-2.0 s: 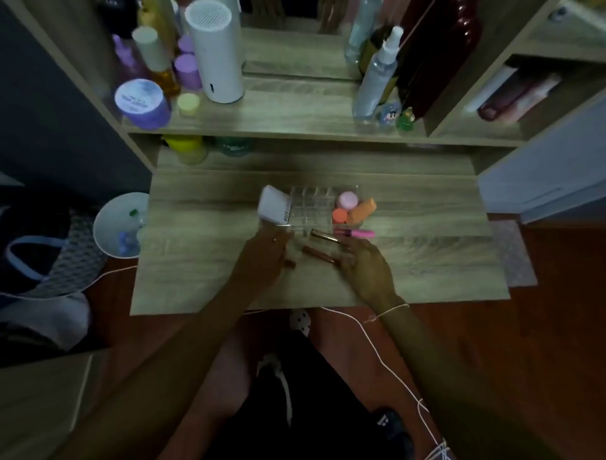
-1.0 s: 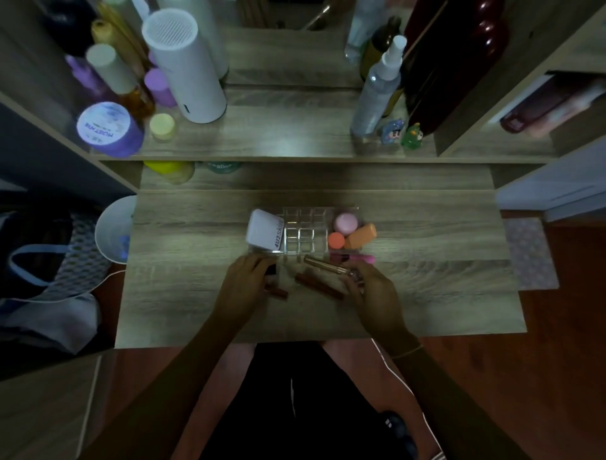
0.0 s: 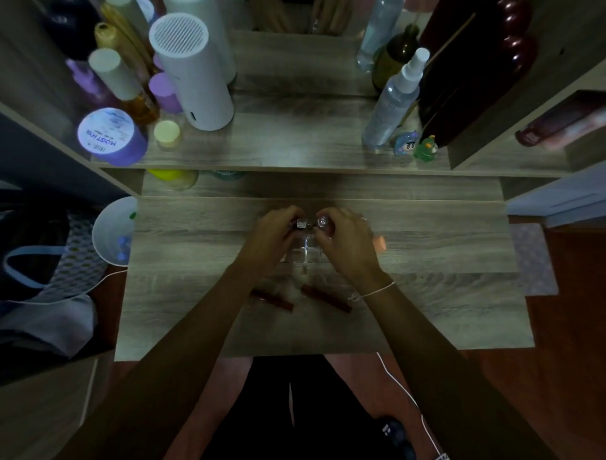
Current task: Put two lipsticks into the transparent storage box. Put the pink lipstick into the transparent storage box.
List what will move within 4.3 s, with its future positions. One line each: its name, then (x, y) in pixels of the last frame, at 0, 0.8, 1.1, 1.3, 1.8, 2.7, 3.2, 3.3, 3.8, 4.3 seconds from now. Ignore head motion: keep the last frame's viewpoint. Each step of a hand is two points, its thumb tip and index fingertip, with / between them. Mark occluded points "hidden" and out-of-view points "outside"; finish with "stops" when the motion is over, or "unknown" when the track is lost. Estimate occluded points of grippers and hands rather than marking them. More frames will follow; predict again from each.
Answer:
short brown lipstick: (273, 300) (273, 300) (273, 300) (272, 300) (274, 301) (288, 265) (301, 251) (294, 241) (292, 233) (296, 228)
pink lipstick: (360, 271) (360, 271) (360, 271) (360, 269) (358, 278) (347, 277) (351, 253) (349, 255) (345, 223) (340, 224)
left hand: (298, 232)/(303, 220) (278, 237)/(279, 221) (256, 301)/(256, 292) (252, 309)/(254, 292) (260, 312)/(261, 305) (277, 285)/(281, 274) (291, 259)/(296, 249) (292, 253)/(295, 242) (295, 242)/(296, 233) (294, 239)/(293, 223)
right hand: (318, 231)/(317, 216) (324, 246)/(329, 231) (373, 286)/(376, 272) (375, 287)/(381, 265) (370, 291)/(370, 280) (361, 276)/(356, 265) (353, 252)/(357, 241) (361, 239)/(360, 232) (337, 232)/(337, 210) (334, 225)/(335, 222)

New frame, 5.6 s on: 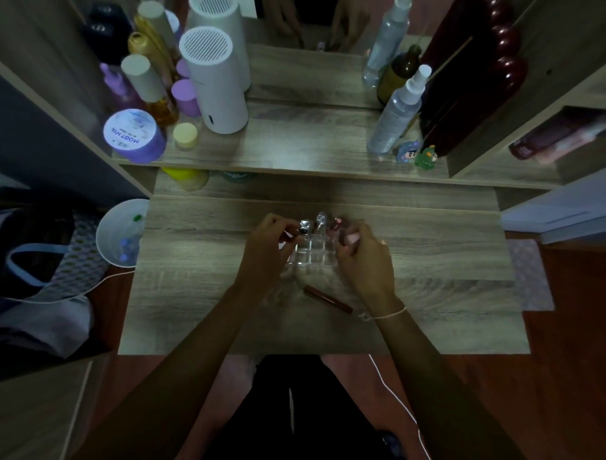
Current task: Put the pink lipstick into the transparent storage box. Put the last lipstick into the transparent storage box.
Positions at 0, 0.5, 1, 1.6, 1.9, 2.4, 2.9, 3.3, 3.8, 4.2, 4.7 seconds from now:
short brown lipstick: (287, 235) (299, 234) (296, 237) (305, 236) stops
long reddish-brown lipstick: (328, 299) (328, 299) (325, 299) (333, 293) (333, 275) (332, 250) (324, 237) (321, 235) stops
left hand: (300, 240)/(299, 228) (306, 241)/(306, 231) (307, 246)/(304, 228) (285, 284)/(290, 273) (295, 283)/(301, 269) (303, 300)/(300, 275) (300, 307)/(300, 273) (299, 303)/(299, 272) (300, 303)/(300, 269) (305, 280)/(301, 241) (303, 273)/(300, 234)
right hand: (341, 247)/(346, 238) (324, 301)/(328, 281) (335, 306)/(335, 297) (338, 305)/(340, 293) (336, 288)/(337, 278) (340, 258)/(343, 254) (321, 245)/(324, 236) (319, 245)/(322, 234) (328, 247)/(331, 233) (340, 261)/(346, 219) (338, 257)/(343, 218)

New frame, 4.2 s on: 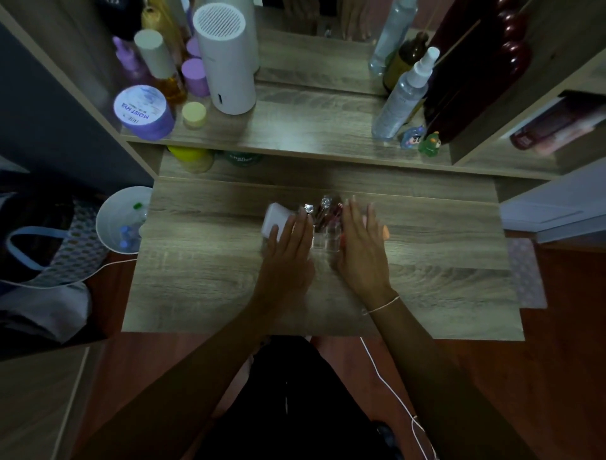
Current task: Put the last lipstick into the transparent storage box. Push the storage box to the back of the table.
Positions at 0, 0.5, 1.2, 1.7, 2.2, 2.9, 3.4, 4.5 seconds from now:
transparent storage box: (321, 234) (321, 234) (321, 234) (321, 234) (321, 234) (319, 233) (340, 233) (415, 228)
left hand: (308, 262)/(305, 224) (306, 255)/(305, 216) (306, 255)/(306, 216) (289, 256)/(240, 215) (295, 254)/(247, 217) (279, 246)/(258, 220) (305, 253)/(284, 222) (385, 251)/(366, 221)
right hand: (342, 244)/(350, 203) (341, 241)/(347, 202) (344, 239)/(351, 200) (370, 271)/(376, 257) (344, 258)/(371, 239) (348, 251)/(364, 240) (371, 250)/(386, 243) (449, 251)/(467, 239)

